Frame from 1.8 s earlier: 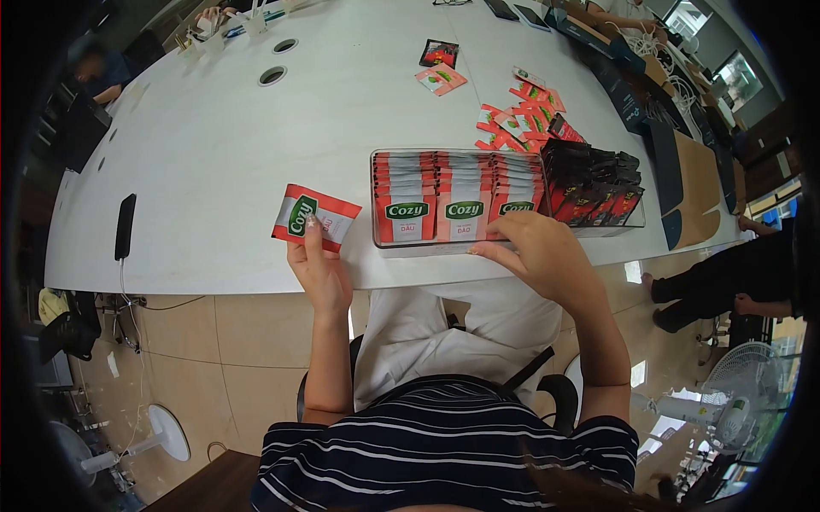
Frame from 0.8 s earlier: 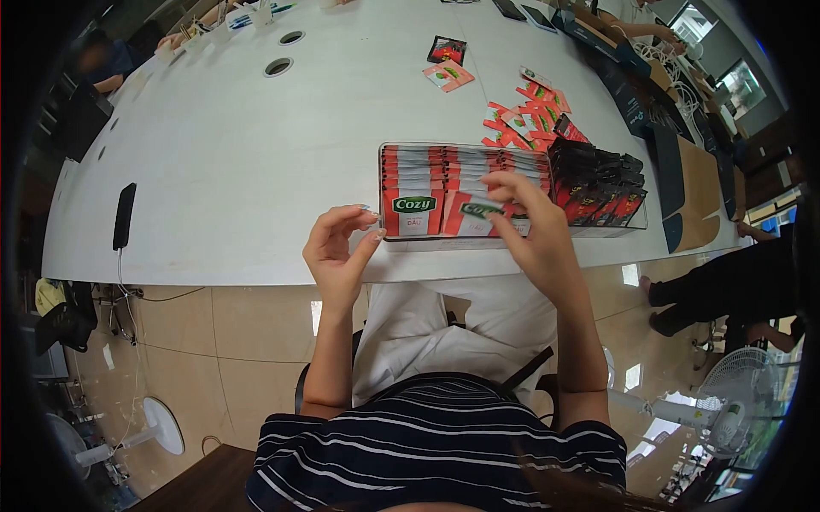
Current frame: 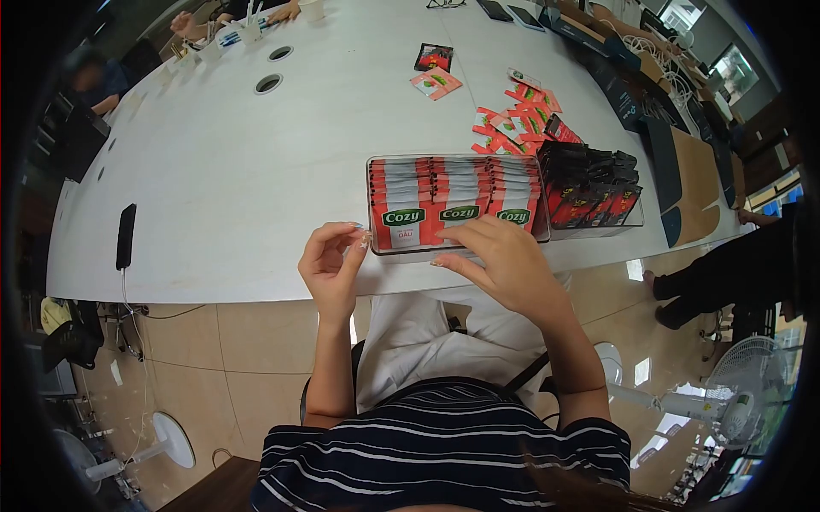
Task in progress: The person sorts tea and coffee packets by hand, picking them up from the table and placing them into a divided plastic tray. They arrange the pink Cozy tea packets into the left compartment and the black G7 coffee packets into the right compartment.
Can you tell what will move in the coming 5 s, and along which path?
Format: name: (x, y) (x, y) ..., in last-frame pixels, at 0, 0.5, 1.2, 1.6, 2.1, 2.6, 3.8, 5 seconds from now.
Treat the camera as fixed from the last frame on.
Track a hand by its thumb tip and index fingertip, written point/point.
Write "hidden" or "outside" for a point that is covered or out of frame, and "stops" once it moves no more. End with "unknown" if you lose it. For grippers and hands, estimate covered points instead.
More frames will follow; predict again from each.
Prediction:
bunch of pink Cozy tea packets: hidden hidden hidden (541, 112) (504, 124) (437, 81) (520, 73) (522, 308)
left hand: (363, 242)/(351, 225) (367, 226)/(364, 201) (510, 106)/(510, 99) (531, 137)/(542, 110) (509, 140)/(514, 105) (432, 86)/(423, 79) (515, 83)/(499, 68) (484, 307)/(474, 313)
right hand: (441, 265)/(452, 240) (659, 243)/(653, 225) (645, 216)/(640, 197) (645, 215)/(640, 197) (646, 215)/(640, 197) (644, 215)/(641, 198) (643, 215)/(641, 199) (533, 280)/(515, 238)

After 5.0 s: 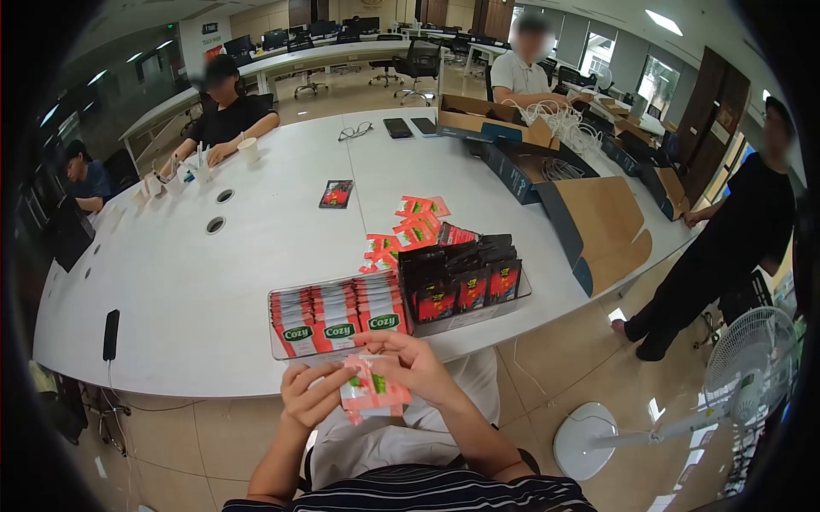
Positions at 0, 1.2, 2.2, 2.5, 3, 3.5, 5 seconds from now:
bunch of pink Cozy tea packets: (373, 388) (224, 319) (231, 324) (228, 328) (231, 329) (233, 332) (253, 374)
pink Cozy tea packet: hidden (361, 341) (333, 324) (343, 315) (339, 309) (302, 341) (303, 339)
left hand: (343, 389)/(335, 394) (220, 340)/(219, 332) (225, 341)/(228, 334) (217, 345)/(223, 335) (217, 344)/(224, 334) (223, 344)/(227, 332) (232, 375)/(222, 351)
right hand: (371, 365)/(357, 336) (347, 360)/(354, 325) (332, 341)/(327, 334) (345, 342)/(339, 326) (328, 313)/(323, 284) (289, 346)/(291, 333) (342, 323)/(336, 312)

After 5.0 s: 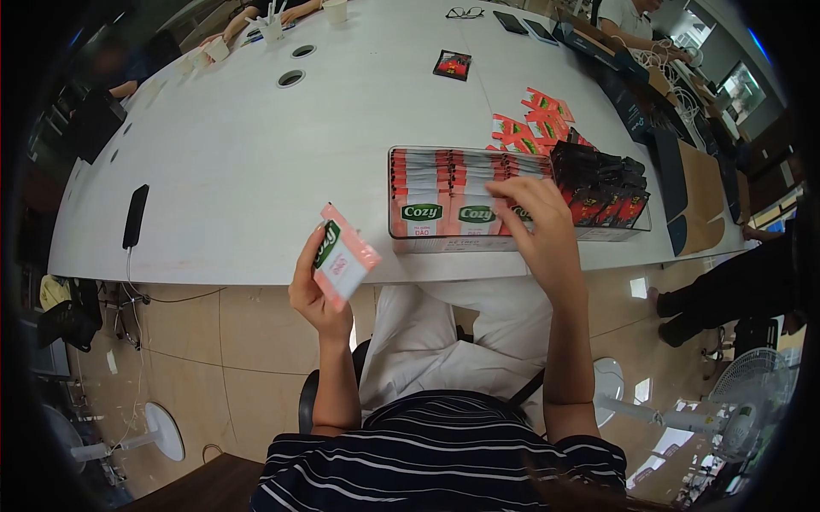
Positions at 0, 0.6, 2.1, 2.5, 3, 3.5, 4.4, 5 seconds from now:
bunch of pink Cozy tea packets: (341, 257) (336, 245) (480, 214) stops
bunch of red Cozy tea packets: hidden hidden hidden hidden hidden hidden (550, 127) (559, 112)
right hand: (504, 203)/(500, 188) (445, 244)/(463, 237) (485, 252)/(499, 241) (520, 243)/(530, 230) (668, 223)/(666, 211) (656, 216)/(647, 200) stops

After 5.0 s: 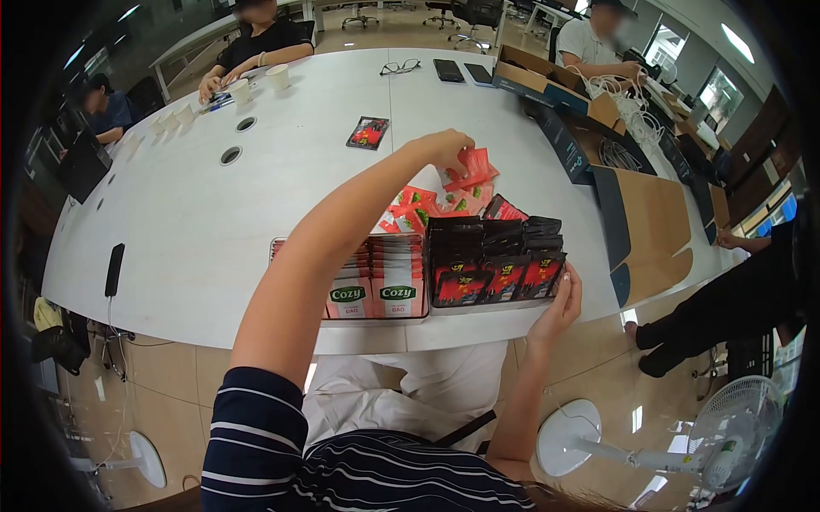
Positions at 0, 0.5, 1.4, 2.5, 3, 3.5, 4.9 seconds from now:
bunch of red Cozy tea packets: (470, 170) (418, 259) (323, 340) (237, 268) (241, 269) (230, 276) (236, 268)
red Cozy tea packet: hidden hidden (357, 331) (302, 298) stops
red Cozy tea packet: hidden hidden hidden hidden (247, 272) (265, 277) (344, 295)
left hand: (462, 178)/(469, 150) (391, 260)/(397, 258) (313, 362)/(324, 341) (220, 281)/(230, 265) (226, 281)/(232, 269) (214, 290)/(230, 276) (223, 287)/(237, 273)
right hand: (570, 278)/(564, 261) (529, 322)/(533, 295) (338, 354)/(349, 330) (284, 326)/(291, 314) (272, 332)/(283, 311) (264, 285)/(259, 267) (306, 325)/(321, 315)

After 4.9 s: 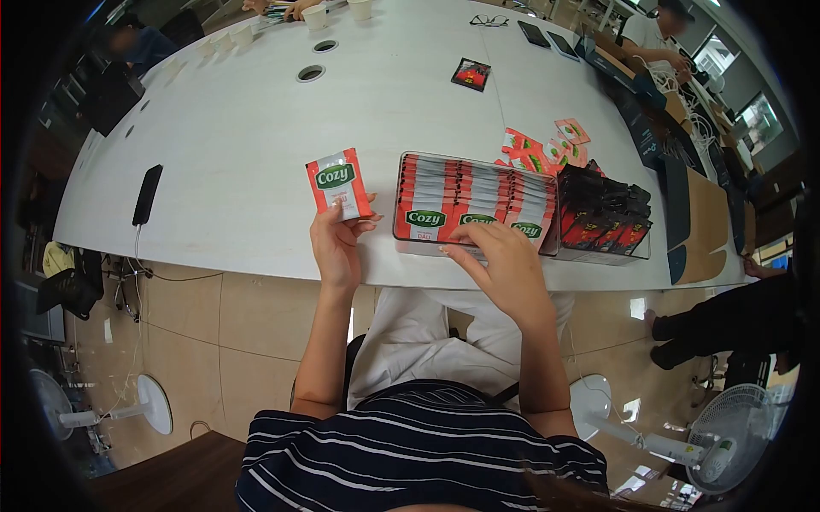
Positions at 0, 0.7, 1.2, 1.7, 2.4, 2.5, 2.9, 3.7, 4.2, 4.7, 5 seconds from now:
bunch of red Cozy tea packets: (338, 184) (526, 224) (531, 232) stops
bunch of pink Cozy tea packets: (565, 151) (565, 151) (565, 151) (565, 151) (565, 151) (565, 151) (565, 151) (575, 146) (575, 147) (582, 143) (581, 121)
left hand: (333, 201)/(351, 187) (425, 246)/(411, 184) (429, 246)/(420, 195) (425, 245)/(418, 198) (425, 238)/(415, 207) (425, 236)/(416, 205) (465, 129)/(466, 121) (572, 152)/(580, 123) (577, 155)/(569, 114) (577, 146)/(570, 132) (575, 119)/(561, 104)
right hand: (450, 251)/(465, 241) (512, 226)/(511, 209) (518, 254)/(527, 229) (484, 292)/(495, 244) (662, 252)/(664, 241) (661, 247)/(661, 236) (655, 247)/(648, 233) stops

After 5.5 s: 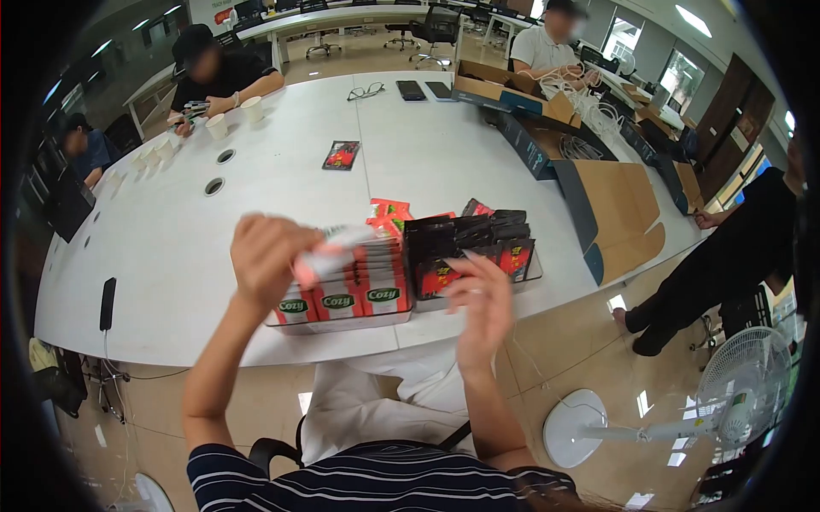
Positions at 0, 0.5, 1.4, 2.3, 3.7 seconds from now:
bunch of pink Cozy tea packets: (331, 253) (285, 304) (225, 346) (210, 309) (228, 327)
pink Cozy tea packet: hidden hidden (256, 320) (280, 314) (285, 310)
left hand: (321, 247)/(314, 239) (286, 313)/(282, 303) (225, 329)/(235, 316) (212, 304)/(210, 297) (213, 317)/(224, 302)
right hand: (464, 294)/(478, 257) (290, 328)/(300, 271) (258, 340)/(258, 305) (285, 309)/(280, 288) (348, 291)/(347, 271)

